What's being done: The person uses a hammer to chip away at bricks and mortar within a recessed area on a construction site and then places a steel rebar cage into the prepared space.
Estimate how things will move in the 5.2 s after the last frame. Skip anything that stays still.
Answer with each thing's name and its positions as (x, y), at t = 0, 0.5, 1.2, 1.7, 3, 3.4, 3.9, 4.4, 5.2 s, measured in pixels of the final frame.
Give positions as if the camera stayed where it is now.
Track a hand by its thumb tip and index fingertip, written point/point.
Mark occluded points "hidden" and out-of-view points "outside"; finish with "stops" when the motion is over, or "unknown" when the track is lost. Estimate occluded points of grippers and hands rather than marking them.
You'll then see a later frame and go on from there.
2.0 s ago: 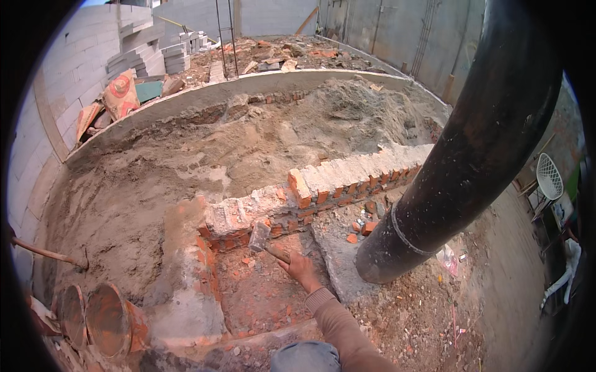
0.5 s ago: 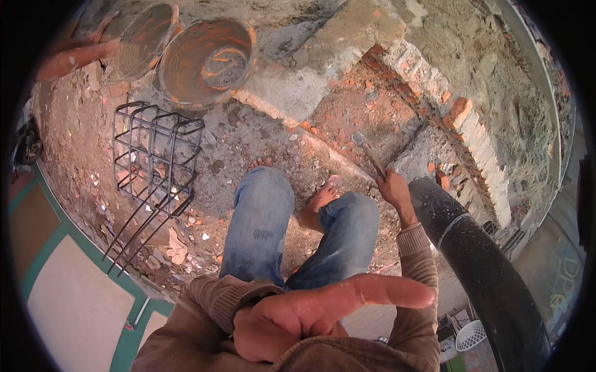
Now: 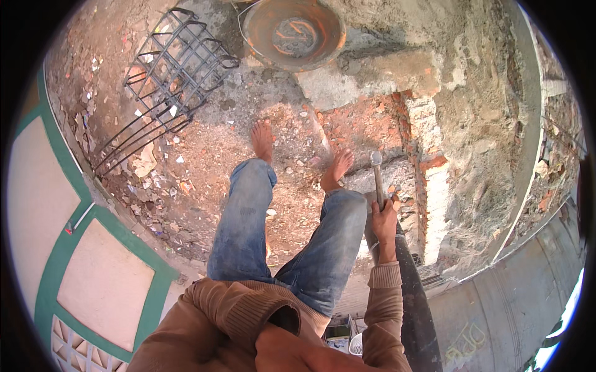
hammer with wooden handle: (378, 177) (390, 149) (386, 132) (406, 131) (361, 139) (370, 132) (385, 164) (392, 150) (347, 154)
left hand: outside/(387, 370) (326, 173)/(322, 169) (314, 174)/(316, 174) (318, 178)/(321, 178) (304, 178)/(309, 182) (306, 180)/(311, 186) (305, 176)/(309, 182) (306, 177)/(311, 183) (302, 172)/(310, 181)
right hand: (376, 201)/(383, 206) (395, 167)/(403, 170) (396, 149)/(403, 144) (412, 152)/(422, 155) (383, 151)/(392, 146) (383, 152)/(394, 153) (389, 175)/(398, 179) (402, 165)/(400, 153) (382, 157)/(385, 154)

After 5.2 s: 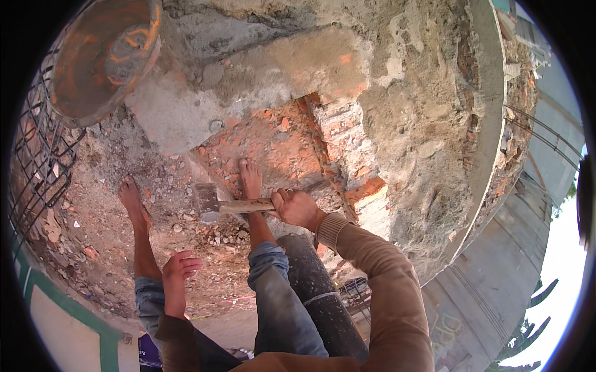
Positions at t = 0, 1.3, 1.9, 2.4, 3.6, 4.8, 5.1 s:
hammer with wooden handle: (235, 206) (327, 187) (325, 189) (323, 179) (319, 177) (279, 186) (316, 166)
left hand: (171, 249)/(190, 253) (165, 250)/(186, 256) (166, 246)/(187, 255) (163, 250)/(184, 260) (162, 245)/(183, 255) (167, 250)/(188, 262) (159, 251)/(180, 263)
right hand: (285, 202)/(290, 196) (334, 197)/(329, 181) (333, 199)/(325, 181) (330, 192)/(326, 177) (326, 190)/(331, 189) (303, 202)/(308, 199) (326, 182)/(329, 179)

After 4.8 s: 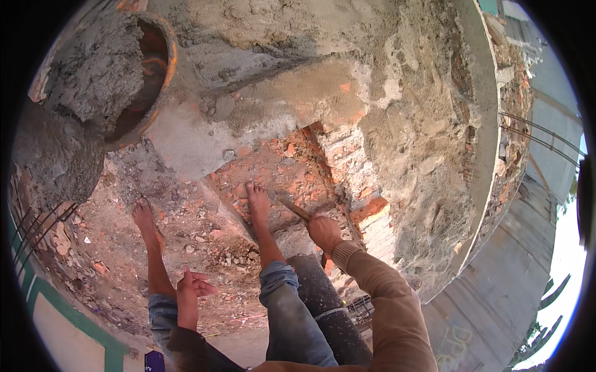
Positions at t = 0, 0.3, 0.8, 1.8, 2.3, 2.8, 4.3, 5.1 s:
hammer with wooden handle: (292, 207) (325, 188) (329, 187) (257, 199) (274, 194) (309, 243) (225, 293) (225, 293)
steel rebar cage: (39, 223) (39, 223) (39, 223) (39, 223) (39, 223) (39, 223) (39, 223) (53, 142)
left hand: (184, 265)/(205, 278) (177, 266)/(197, 278) (172, 270)/(192, 281) (171, 265)/(190, 276) (175, 262)/(195, 275) (128, 258)/(148, 266) unknown
right hand: (315, 223)/(320, 220) (337, 203)/(340, 200) (334, 206)/(339, 205) (308, 208)/(317, 205) (328, 208)/(331, 205) (316, 269)/(321, 274) (182, 289)/(189, 288) (121, 273)/(129, 273)

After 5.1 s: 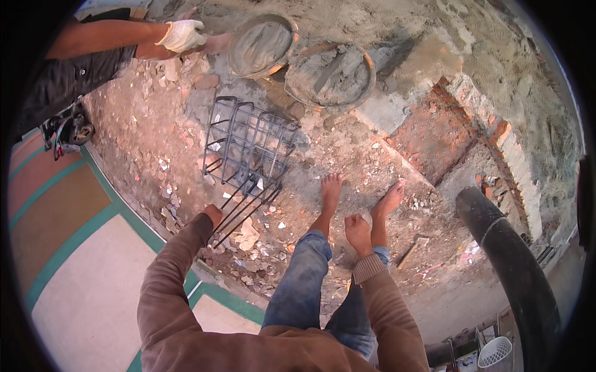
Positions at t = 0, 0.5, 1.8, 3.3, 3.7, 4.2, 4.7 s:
steel rebar cage: (250, 151) (277, 167) (440, 205) (445, 141) (447, 142) (451, 146) (444, 142)
left hand: (223, 213)/(223, 216) (212, 216)/(208, 215) (437, 236)/(424, 220) (456, 170)/(456, 157) (495, 117)/(487, 107) (438, 136)/(439, 147) (423, 133)/(417, 138)
right hand: (349, 217)/(353, 219) (301, 216)/(308, 221) (427, 235)/(421, 241) (404, 155)/(410, 155) (438, 169)/(437, 166) (453, 151)/(456, 158) (455, 147)/(453, 152)

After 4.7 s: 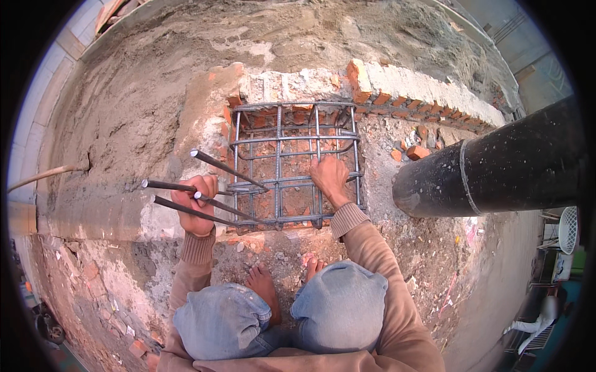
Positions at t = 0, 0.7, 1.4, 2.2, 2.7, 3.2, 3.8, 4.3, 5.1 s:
steel rebar cage: (292, 167) (295, 168) (288, 168) (293, 169) (292, 170) (291, 171) (302, 169) (301, 169) (308, 168)
left hand: (174, 191)/(201, 203) (196, 201)/(220, 200) (199, 202)/(238, 194) (211, 205)/(236, 193) (218, 200)/(238, 196) (203, 200)/(226, 198) (219, 204)/(238, 208) (220, 204)/(238, 207) (233, 214)/(252, 214)
right hand: (316, 159)/(323, 167) (310, 165)/(321, 164) (320, 179)/(336, 166) (352, 184)/(350, 194) (355, 185)/(352, 195) (357, 181)/(354, 189) (361, 186)/(358, 193) (361, 184)/(358, 191) (364, 188)/(362, 194)

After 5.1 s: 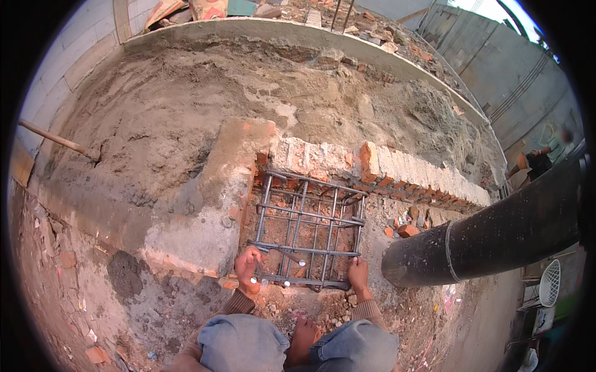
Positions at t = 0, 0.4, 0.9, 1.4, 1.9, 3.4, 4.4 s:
left hand: (241, 260)/(256, 264) (258, 281)/(276, 281) (223, 251)/(255, 245) (227, 248)/(258, 233) (229, 247)/(260, 219) (222, 251)/(234, 255) (220, 242)/(237, 254)

